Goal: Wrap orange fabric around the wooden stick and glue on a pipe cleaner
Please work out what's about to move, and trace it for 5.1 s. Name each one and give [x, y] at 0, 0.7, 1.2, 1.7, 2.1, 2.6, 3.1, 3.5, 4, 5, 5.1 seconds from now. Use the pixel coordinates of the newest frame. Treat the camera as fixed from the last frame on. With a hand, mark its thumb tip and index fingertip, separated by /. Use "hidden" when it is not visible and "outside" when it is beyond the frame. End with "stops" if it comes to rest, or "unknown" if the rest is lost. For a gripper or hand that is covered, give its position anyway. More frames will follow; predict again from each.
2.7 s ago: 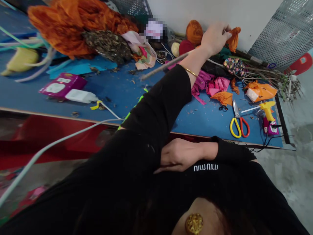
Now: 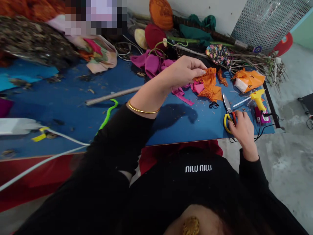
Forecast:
wooden stick wrapped with orange fabric: [146, 87] [140, 76] [139, 74] [147, 75] [147, 75] [146, 75] [146, 75] [140, 75] [142, 81] [157, 81] [155, 81]
scissors with red and yellow handles: [229, 112] [236, 121] [237, 124] [227, 117] [226, 117] [225, 117] [224, 116] [217, 118] [210, 116] stops
left hand: [205, 73]/[206, 77] [207, 78]/[206, 78] [205, 83]/[207, 81] [207, 92]/[211, 92] [206, 93]/[210, 92] [206, 91]/[209, 91] [206, 92]/[209, 92] [206, 83]/[204, 81] [208, 85]/[209, 85] [210, 82]/[210, 86] [209, 82]/[209, 86]
right hand: [230, 121]/[232, 113] [236, 128]/[235, 117] [243, 142]/[233, 121] [232, 131]/[219, 115] [227, 127]/[218, 116] [228, 125]/[218, 115] [223, 127]/[217, 117] [216, 125]/[217, 113] [216, 101]/[215, 96] [214, 82]/[213, 87] [214, 82]/[213, 86]

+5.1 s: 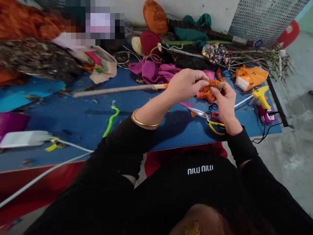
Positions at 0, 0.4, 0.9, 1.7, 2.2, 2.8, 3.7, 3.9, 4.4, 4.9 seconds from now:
wooden stick wrapped with orange fabric: [151, 87] [156, 91] [156, 93] [151, 91] [148, 80] [152, 86] [150, 85] [149, 83] [146, 72] [141, 67]
yellow hot glue gun: [261, 95] [261, 95] [261, 95] [270, 90] [262, 100] [245, 119] [245, 119] [245, 117] [252, 118] [250, 118]
left hand: [207, 83]/[207, 87] [208, 84]/[210, 87] [205, 84]/[206, 86] [207, 84]/[207, 90] [208, 85]/[213, 85] [209, 89]/[215, 89] [209, 92]/[216, 91] [209, 93]/[214, 93] [211, 91]/[215, 87] [211, 92]/[215, 90]
right hand: [211, 83]/[211, 87] [216, 81]/[214, 91] [224, 84]/[223, 92] [266, 99]/[271, 94] unknown

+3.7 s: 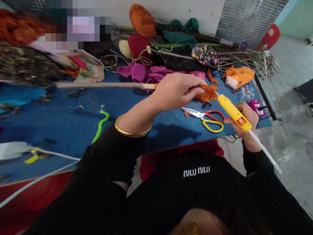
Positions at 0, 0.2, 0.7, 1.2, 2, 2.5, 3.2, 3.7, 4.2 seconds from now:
wooden stick wrapped with orange fabric: [141, 86] [140, 84] [136, 74] [131, 69] [130, 77] [143, 94] [139, 99] [139, 99] [141, 95]
yellow hot glue gun: [234, 113] [235, 112] [241, 111] [240, 112] [250, 101] [248, 90] [251, 91] stops
left hand: [200, 90]/[206, 90] [200, 91]/[205, 92] [202, 89]/[205, 86] [201, 91]/[205, 89] [198, 81]/[201, 77] [196, 81]/[199, 83] [199, 85]/[201, 88] [199, 81]/[201, 81] unknown
right hand: [223, 120]/[232, 115] [222, 121]/[232, 114] [227, 115]/[236, 116] [222, 119]/[233, 117] [241, 103]/[242, 107] [248, 96]/[249, 92] [219, 87]/[214, 89] [217, 88]/[211, 97] [219, 89]/[214, 99]

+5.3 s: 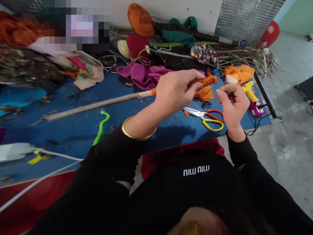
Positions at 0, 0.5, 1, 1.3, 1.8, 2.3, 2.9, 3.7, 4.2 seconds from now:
wooden stick wrapped with orange fabric: [137, 95] [137, 91] [128, 81] [130, 82] [130, 80] [127, 77] [148, 96] [155, 101] [152, 98]
left hand: [198, 85]/[203, 79] [201, 89]/[206, 85] [205, 89]/[206, 89] [207, 93]/[211, 93] [201, 89]/[210, 86] [201, 94]/[209, 92] [204, 95]/[210, 91] [205, 101]/[203, 104] [204, 101]/[202, 105]
right hand: [217, 89]/[217, 90] [216, 88]/[216, 90] [215, 84]/[217, 90] [214, 85]/[210, 86] [230, 94]/[227, 89] [216, 102]/[213, 93] [214, 98]/[216, 82] [218, 98]/[221, 81] [212, 106]/[216, 83]

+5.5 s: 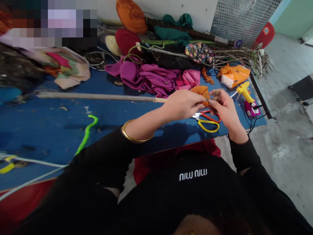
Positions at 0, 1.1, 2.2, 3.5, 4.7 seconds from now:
wooden stick wrapped with orange fabric: [147, 99] [155, 98] [147, 94] [136, 84] [136, 85]
yellow hot glue gun: [244, 89] [244, 89] [244, 89] hidden [239, 110]
left hand: [202, 105]/[202, 105] [204, 101]/[197, 102] [201, 102]/[206, 100] [203, 93]/[205, 94] [204, 95]/[208, 94]
right hand: [205, 99]/[211, 95] [208, 98]/[214, 94] [210, 103]/[211, 104] unknown

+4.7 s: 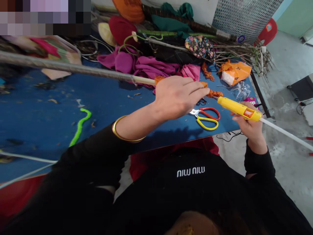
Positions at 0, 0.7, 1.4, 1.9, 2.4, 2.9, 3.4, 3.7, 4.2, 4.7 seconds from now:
wooden stick wrapped with orange fabric: [132, 78] [133, 79] [131, 79] [131, 79] [131, 80] [129, 79] [132, 79] [135, 81] [134, 76] [137, 71]
yellow hot glue gun: [239, 109] [240, 111] [232, 115] [235, 116] [238, 116] [250, 108] [243, 84] stops
left hand: [204, 92]/[208, 91] [203, 93]/[208, 92] [202, 93]/[208, 91] [201, 94]/[207, 91] [200, 93]/[207, 90] [199, 90]/[204, 90] [197, 84]/[200, 86] [198, 83]/[201, 85] [199, 87]/[204, 88] [202, 91]/[203, 95]
right hand: [231, 116]/[231, 114] [229, 116]/[232, 115] [221, 121]/[228, 114] [224, 119]/[230, 115] [226, 120]/[233, 117] [239, 110]/[241, 108] [242, 88]/[245, 87] [222, 86]/[229, 76] [204, 87]/[208, 84] [206, 85]/[204, 88]

